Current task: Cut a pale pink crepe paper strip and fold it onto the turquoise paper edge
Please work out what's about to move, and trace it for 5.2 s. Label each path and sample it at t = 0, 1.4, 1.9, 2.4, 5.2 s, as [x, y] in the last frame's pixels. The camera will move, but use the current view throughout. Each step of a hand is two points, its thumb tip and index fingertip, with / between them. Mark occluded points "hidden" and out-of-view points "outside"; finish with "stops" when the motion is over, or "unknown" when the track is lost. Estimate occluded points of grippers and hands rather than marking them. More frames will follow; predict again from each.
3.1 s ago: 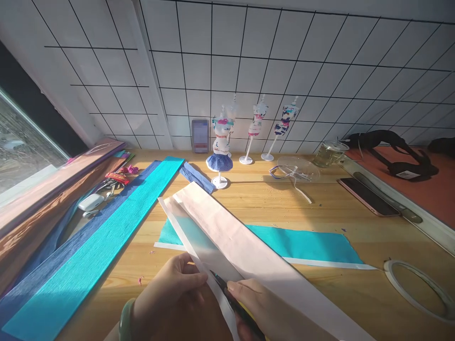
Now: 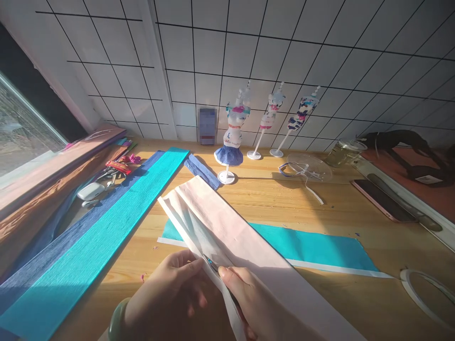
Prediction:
yellow and green thread snips: [221, 278] [213, 268] [210, 264] [208, 259] [227, 268]
wide pale pink crepe paper sheet: [259, 262] [259, 262] [259, 262] [259, 262] [238, 247]
narrow pale pink crepe paper strip: [223, 291] [221, 291] [220, 290] [219, 287] [189, 270]
left hand: [212, 258]/[206, 272] [209, 258]/[203, 277] [200, 249]/[198, 266] [200, 244]/[195, 264] [188, 227]/[185, 238]
right hand: [223, 265]/[220, 297] [220, 262]/[216, 288] unknown

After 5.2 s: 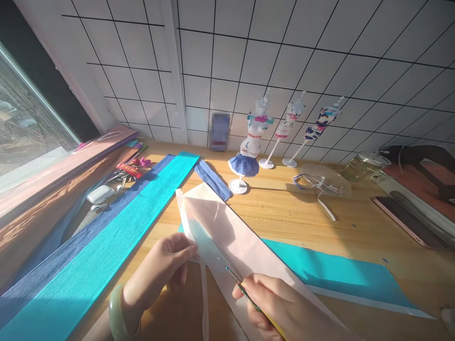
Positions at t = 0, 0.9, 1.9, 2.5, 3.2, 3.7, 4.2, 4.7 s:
yellow and green thread snips: [249, 297] [221, 290] [213, 278] [209, 277] [208, 273] [203, 267] [203, 268] [200, 264]
wide pale pink crepe paper sheet: [252, 265] [236, 248] stops
narrow pale pink crepe paper strip: [204, 294] [206, 292] [202, 286] [202, 285] [201, 286] [199, 286] [199, 289] [192, 290]
left hand: [202, 243]/[198, 254] [200, 248]/[198, 243] [198, 249]/[196, 235] [199, 248]/[195, 236] [198, 248]/[195, 235] [195, 251]/[196, 239] [186, 234]/[184, 257] [188, 234]/[186, 256]
right hand: [241, 274]/[237, 297] [220, 267]/[212, 299] [212, 259]/[209, 295] [210, 261]/[209, 287] [211, 258]/[209, 285] [207, 253]/[208, 281] [207, 256]/[208, 285] [200, 249]/[196, 277]

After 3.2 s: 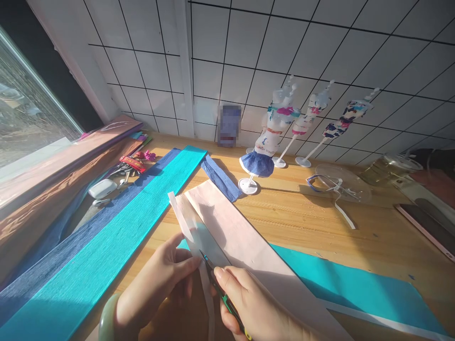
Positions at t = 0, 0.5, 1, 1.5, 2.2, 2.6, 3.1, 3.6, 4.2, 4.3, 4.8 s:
yellow and green thread snips: [217, 283] [212, 278] [211, 278] [208, 272] [207, 270] [204, 264] [200, 260] [199, 259] [195, 253] [195, 253] [192, 247]
narrow pale pink crepe paper strip: [209, 298] [207, 299] [207, 303] [199, 304] [200, 302] [196, 302] [197, 301] [196, 301] [197, 297] stops
left hand: [207, 255]/[202, 238] [204, 259]/[203, 243] [193, 238]/[191, 263] [196, 239]/[192, 263] [192, 237]/[192, 265] [190, 238]/[192, 265] [192, 240]/[190, 263] [187, 236]/[186, 254] [184, 235]/[190, 248] stops
right hand: [221, 266]/[218, 298] [217, 262]/[218, 296] [216, 264]/[217, 298] [208, 256]/[204, 287] [210, 258]/[204, 286] [204, 252]/[200, 280] [202, 249]/[197, 277] [199, 250]/[195, 277] [196, 243]/[194, 267] [197, 243]/[194, 266] [193, 239]/[190, 264]

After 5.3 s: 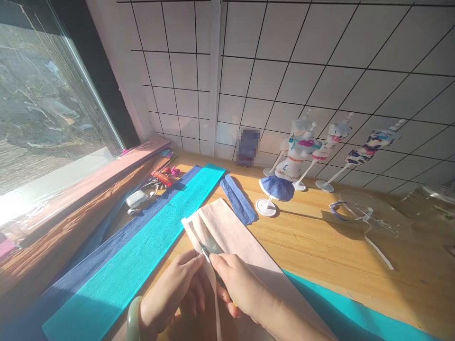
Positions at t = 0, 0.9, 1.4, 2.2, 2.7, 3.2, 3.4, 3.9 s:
yellow and green thread snips: [213, 262] [208, 261] [206, 261] [230, 279] [317, 316] outside outside outside
wide pale pink crepe paper sheet: [263, 278] [263, 278] [263, 278] [263, 278] [279, 325] outside outside outside
narrow pale pink crepe paper strip: [217, 311] [209, 310] [207, 309] [204, 309] [212, 336] outside [192, 340] [192, 339]
left hand: [211, 250]/[212, 266] [202, 240]/[203, 253] [200, 242]/[200, 254] [200, 245]/[199, 255] [203, 246]/[199, 247] [190, 247]/[184, 237] [187, 243]/[183, 233] [187, 242]/[186, 233]
right hand: [214, 254]/[213, 279] [208, 249]/[205, 270] [207, 250]/[205, 270] [230, 258]/[225, 280] [321, 338]/outside outside outside outside

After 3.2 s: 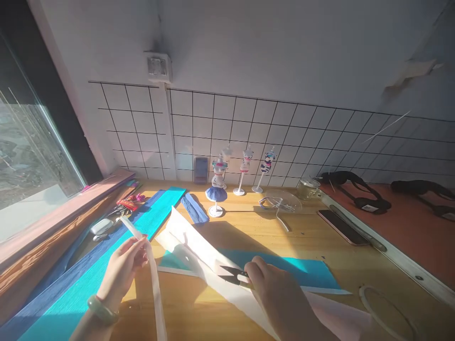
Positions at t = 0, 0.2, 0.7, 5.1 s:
yellow and green thread snips: [240, 278] [237, 329] [281, 272] [297, 240]
wide pale pink crepe paper sheet: [245, 289] [114, 262] stops
narrow pale pink crepe paper strip: [158, 303] [152, 305] [149, 307] [240, 310]
right hand: [261, 283]/[251, 285] [258, 316]/[248, 320] [282, 284]/[281, 280] [339, 309]/[334, 302]

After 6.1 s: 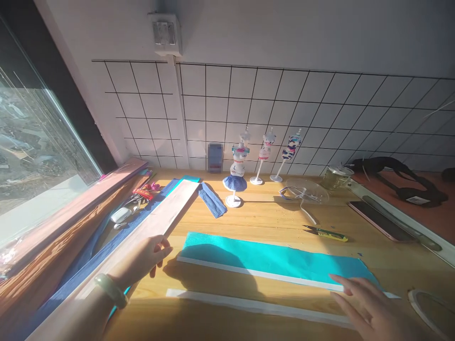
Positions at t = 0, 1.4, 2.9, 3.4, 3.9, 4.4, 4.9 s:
left hand: [175, 248]/[170, 254] [174, 231]/[177, 235] [174, 230]/[176, 235] [172, 230]/[176, 235] [173, 231]/[175, 236] [172, 236]/[174, 241] [167, 264]/[168, 261]
right hand: [320, 294]/[314, 279] [185, 255]/[180, 260] [180, 255]/[181, 260] [180, 256]/[181, 260] [179, 256]/[180, 260] [180, 253]/[186, 254] [178, 260]/[187, 268]

